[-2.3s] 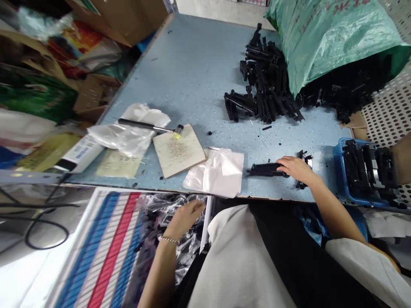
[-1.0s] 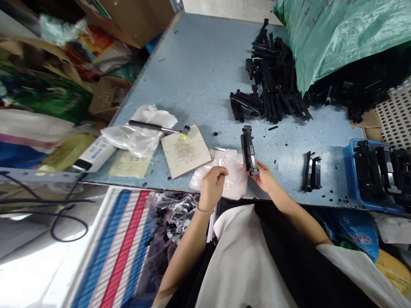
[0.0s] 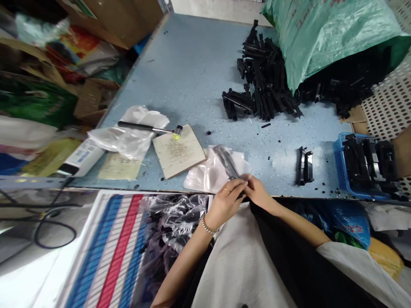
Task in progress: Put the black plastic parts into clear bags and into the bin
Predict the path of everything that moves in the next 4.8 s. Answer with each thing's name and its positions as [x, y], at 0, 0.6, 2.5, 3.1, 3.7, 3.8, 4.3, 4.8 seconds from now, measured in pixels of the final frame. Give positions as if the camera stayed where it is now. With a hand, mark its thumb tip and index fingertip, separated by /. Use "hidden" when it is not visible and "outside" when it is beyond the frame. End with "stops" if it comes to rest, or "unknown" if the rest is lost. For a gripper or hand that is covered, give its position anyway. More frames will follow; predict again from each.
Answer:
black plastic part: [304, 166] [301, 166] hidden [138, 257] hidden hidden hidden hidden
clear plastic bag: hidden hidden hidden [191, 217] [173, 211] [185, 186] [214, 171] [215, 170]
left hand: [242, 196]/[248, 180] [207, 193]/[209, 193] unknown
right hand: [237, 184]/[237, 184] [304, 175]/[305, 171] [232, 184]/[225, 178] [198, 229]/[192, 225] [183, 215]/[172, 208] [191, 195]/[181, 185] [222, 175]/[211, 172] [212, 186]/[207, 179]

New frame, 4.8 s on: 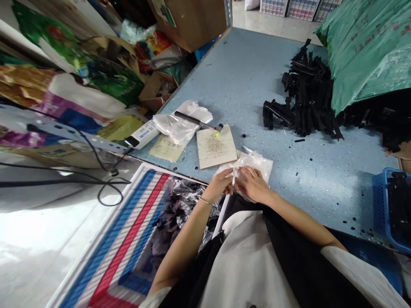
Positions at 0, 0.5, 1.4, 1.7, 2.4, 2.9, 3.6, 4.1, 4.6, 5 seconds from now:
black plastic part: hidden hidden [366, 121] [385, 160] [318, 153] [336, 182] stops
black plastic part: hidden hidden hidden hidden hidden [334, 118] [325, 154] [313, 155] [326, 135] [327, 147]
left hand: [236, 176]/[237, 171] [215, 171]/[214, 170] [304, 142]/[296, 146] [321, 168]/[308, 155] unknown
right hand: [238, 187]/[234, 180] [242, 183]/[236, 178] [309, 164]/[308, 149] [326, 153]/[316, 162] [289, 154]/[291, 159] [326, 128]/[320, 130] [329, 142]/[312, 155] [298, 174]/[298, 171] [315, 157]/[308, 171] [312, 169]/[307, 177]

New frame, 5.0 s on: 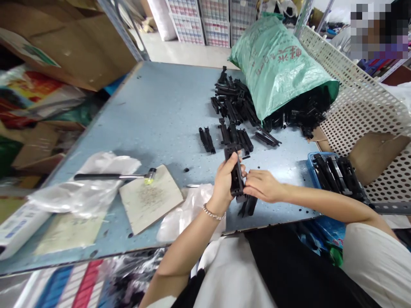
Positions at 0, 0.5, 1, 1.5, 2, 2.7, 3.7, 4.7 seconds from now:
black plastic part: [235, 173] [240, 177] [235, 181] [274, 179] stops
black plastic part: [267, 139] [267, 139] [264, 138] [243, 165] [240, 178] [251, 192] [266, 189] [266, 189]
black plastic part: hidden hidden hidden hidden hidden [244, 141] [234, 172] [252, 190]
black plastic part: hidden hidden hidden hidden hidden [234, 137] [234, 137] [237, 156]
left hand: [238, 152]/[238, 156] [247, 157]/[247, 161] [239, 167]/[235, 167] [246, 169]/[243, 163] [247, 169]/[243, 167] [245, 182]/[244, 178] [236, 163]/[237, 154] [225, 161]/[236, 157]
right hand: [241, 189]/[247, 193] [243, 202]/[253, 195] [262, 150]/[262, 144] [255, 170]/[253, 165] [250, 171]/[250, 177] [249, 140]/[249, 141] [243, 177]/[244, 174] [241, 165]/[237, 172]

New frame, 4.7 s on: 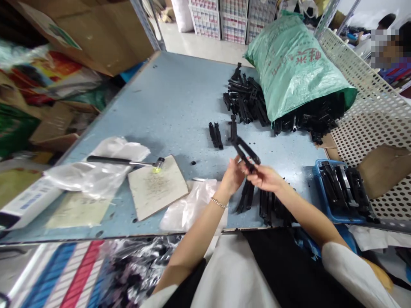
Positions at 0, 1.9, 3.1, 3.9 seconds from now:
black plastic part: [246, 155] [244, 189] [214, 188] [242, 224]
clear plastic bag: hidden hidden [206, 211] [215, 205]
left hand: [234, 158]/[245, 155] [242, 192]/[235, 177] [207, 210]/[205, 214] [222, 215]/[228, 199]
right hand: [250, 164]/[244, 171] [247, 212]/[248, 192] [220, 204]/[219, 199] [254, 222]/[242, 234]

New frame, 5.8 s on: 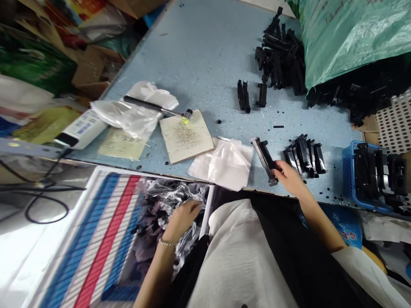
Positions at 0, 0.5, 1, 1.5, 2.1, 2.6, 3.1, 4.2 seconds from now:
black plastic part: [293, 161] [293, 161] [293, 161] [293, 161] [293, 161] [293, 161] [271, 166] [259, 172]
black plastic part: [265, 160] [280, 128] [264, 143] [262, 151] [247, 175] [187, 223] hidden hidden
clear plastic bag: hidden [226, 163] [233, 164] [231, 162] [234, 164] [198, 216] hidden hidden
clear plastic bag: hidden hidden hidden hidden hidden hidden [232, 160] [240, 165]
left hand: [202, 205]/[201, 210] [229, 176]/[230, 176] [239, 168]/[236, 171] [223, 167]/[233, 159] [228, 179]/[238, 162] [188, 222]/[192, 211] [242, 172]/[240, 174] [238, 186]/[252, 170]
right hand: [270, 170]/[269, 166] [272, 139]/[271, 140] [269, 158]/[267, 160] [266, 166]/[265, 167] [253, 179]/[252, 181] [277, 173]/[271, 168] [279, 174]/[269, 172] [261, 179]/[260, 182]

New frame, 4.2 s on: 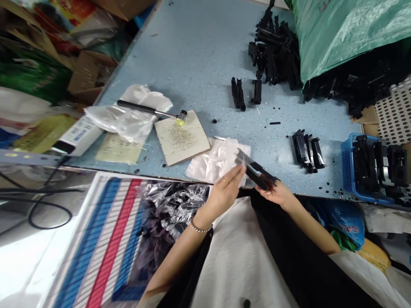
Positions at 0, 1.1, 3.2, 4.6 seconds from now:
black plastic part: [317, 153] [317, 153] [317, 153] [276, 154]
black plastic part: [303, 150] [276, 154] [157, 252] hidden
clear plastic bag: hidden [231, 161] [160, 251] hidden
left hand: [236, 185]/[248, 169] [241, 169]/[241, 172] [160, 224]/[153, 230] [252, 165]/[243, 165]
right hand: [259, 177]/[258, 179] [282, 162]/[286, 155] [290, 158]/[289, 151] [272, 166]/[268, 170]

